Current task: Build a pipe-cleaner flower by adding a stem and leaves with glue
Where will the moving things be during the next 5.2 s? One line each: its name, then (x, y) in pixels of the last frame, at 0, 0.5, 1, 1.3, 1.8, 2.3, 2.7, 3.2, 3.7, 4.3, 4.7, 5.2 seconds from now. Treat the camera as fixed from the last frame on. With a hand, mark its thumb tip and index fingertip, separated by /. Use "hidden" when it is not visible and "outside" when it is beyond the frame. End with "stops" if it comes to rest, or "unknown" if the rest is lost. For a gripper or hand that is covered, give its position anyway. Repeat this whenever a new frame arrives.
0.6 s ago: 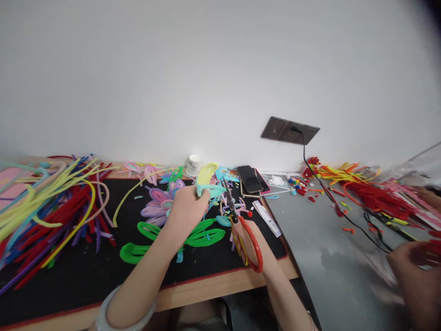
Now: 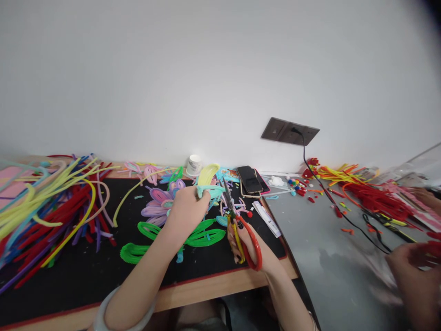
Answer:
red and yellow handled scissors: (238, 225) (237, 226) (239, 222) (229, 209) (224, 207) stops
mint green pipe-cleaner leaf: (211, 191) (212, 193) (202, 194) (190, 209) (172, 200) (178, 194) (175, 193) (177, 195) (123, 226) (113, 250) (101, 271) (112, 261)
yellow pipe-cleaner leaf: (207, 175) (208, 177) (200, 177) (194, 186) (217, 180) (204, 188) (204, 189) (202, 193) (205, 230) (206, 231) (255, 242) (212, 235)
left hand: (205, 193)/(204, 207) (207, 195)/(207, 208) (199, 196)/(197, 210) (191, 207)/(186, 221) (178, 195)/(180, 201) (183, 188)/(182, 188) (192, 203)/(189, 203) (191, 207)/(190, 205) (144, 230)/(141, 231) (139, 244)/(136, 243) (137, 260)/(130, 262) (143, 249)/(138, 253)
right hand: (235, 224)/(235, 237) (231, 218)/(235, 238) (233, 218)/(244, 230) (236, 208)/(239, 210) (212, 177)/(213, 183) (197, 194)/(201, 189) (197, 195)/(200, 189) (202, 189)/(201, 188) (214, 224)/(215, 223) (212, 225)/(216, 222) (256, 223)/(256, 226) (215, 235)/(210, 237)

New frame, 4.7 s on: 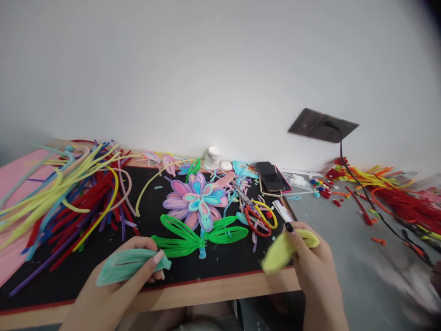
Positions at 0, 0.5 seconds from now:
mint green pipe-cleaner leaf: (131, 265) (142, 256)
yellow pipe-cleaner leaf: (286, 248) (234, 234)
left hand: (165, 257)/(156, 256) (171, 246)/(164, 248)
right hand: (288, 228)/(286, 230) (238, 235)/(232, 235)

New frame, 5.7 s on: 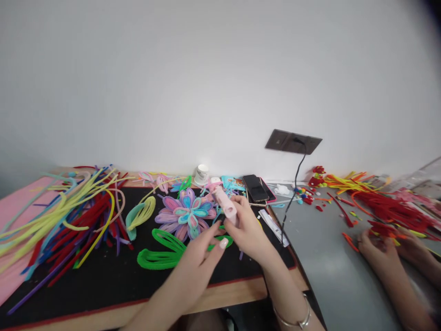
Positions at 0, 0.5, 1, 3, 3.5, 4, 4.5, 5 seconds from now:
pink hot glue gun: (225, 203) (208, 200) (201, 211) (223, 208) (238, 212) (238, 211) (240, 212) (241, 213)
long translucent glue stick: hidden hidden hidden (348, 248) (363, 269) (355, 280) (328, 282) (311, 277)
left hand: (223, 237)/(224, 223) (224, 217)/(223, 204) (222, 220)/(222, 217) (235, 225)/(228, 224) (243, 233)/(235, 228) (246, 236)/(239, 231) stops
right hand: (230, 221)/(224, 217) (215, 223)/(212, 190) (227, 181)/(223, 186) (276, 219)/(274, 223) (277, 226)/(276, 231) (263, 215)/(263, 223) (269, 228)/(273, 233) (270, 228)/(273, 239)

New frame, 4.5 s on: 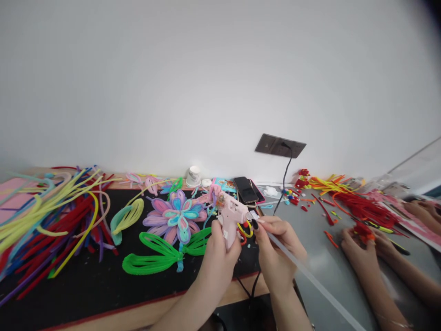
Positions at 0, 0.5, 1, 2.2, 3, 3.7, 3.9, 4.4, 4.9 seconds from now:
pink hot glue gun: (230, 212) (231, 213) hidden (236, 220) (211, 257) (209, 257) (209, 257) (211, 257) (208, 253)
long translucent glue stick: (308, 274) (292, 270) (296, 276) (288, 217) (255, 231) stops
right hand: (257, 226)/(260, 231) (257, 226)/(260, 236) (257, 221)/(259, 234) (235, 235)/(235, 235) (214, 272)/(210, 264) (214, 273)/(208, 266) (214, 273)/(208, 265) (216, 273)/(210, 266) (214, 269)/(208, 261)

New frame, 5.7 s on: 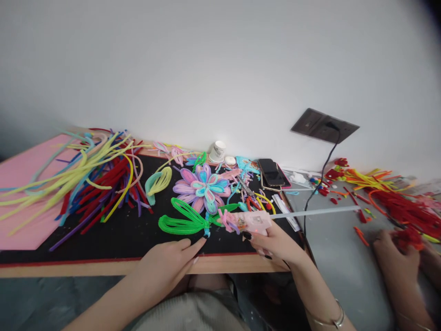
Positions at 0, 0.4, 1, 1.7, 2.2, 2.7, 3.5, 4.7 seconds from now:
mint green pipe-cleaner leaf: (151, 186) (151, 186) (150, 184) (148, 177) (145, 168) (134, 160) (101, 148) (185, 234)
yellow pipe-cleaner leaf: (161, 180) (161, 180) (161, 180) (161, 180) (161, 180) (161, 180) (163, 165) (245, 219)
pink hot glue gun: (249, 222) (311, 202) (317, 208) (355, 216) (323, 222) stops
long translucent glue stick: (315, 212) (376, 269) (294, 230) (324, 212) (293, 202) stops
left hand: (192, 255)/(205, 241) (189, 255)/(200, 247) (151, 182)/(149, 180) (145, 175)/(141, 171) (141, 166)/(140, 159) (133, 159)/(129, 145) (102, 147)/(76, 118) (209, 221)/(201, 227)
right hand: (246, 236)/(250, 234) (290, 204)/(283, 206) (311, 217)/(317, 214) (350, 221)/(361, 217) (341, 217)/(348, 217) (275, 184)/(274, 175) (184, 149)/(175, 149) (232, 217)/(234, 222)

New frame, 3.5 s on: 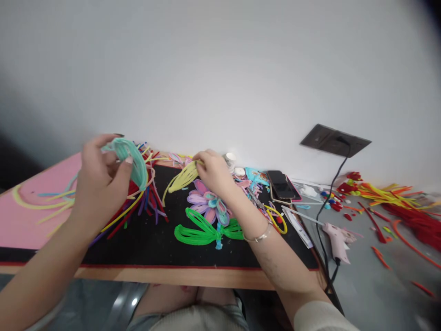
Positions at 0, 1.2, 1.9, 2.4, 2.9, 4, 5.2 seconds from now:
mint green pipe-cleaner leaf: (133, 163) (202, 245) (203, 256) (202, 256) (202, 256) (206, 251) (203, 250)
yellow pipe-cleaner leaf: (183, 178) (258, 233) (244, 243) (242, 241) stops
left hand: (135, 162)/(118, 138) (224, 233)/(216, 239) (191, 268)/(210, 258) unknown
right hand: (201, 163)/(193, 163) (246, 230)/(247, 235) (238, 240)/(240, 244) stops

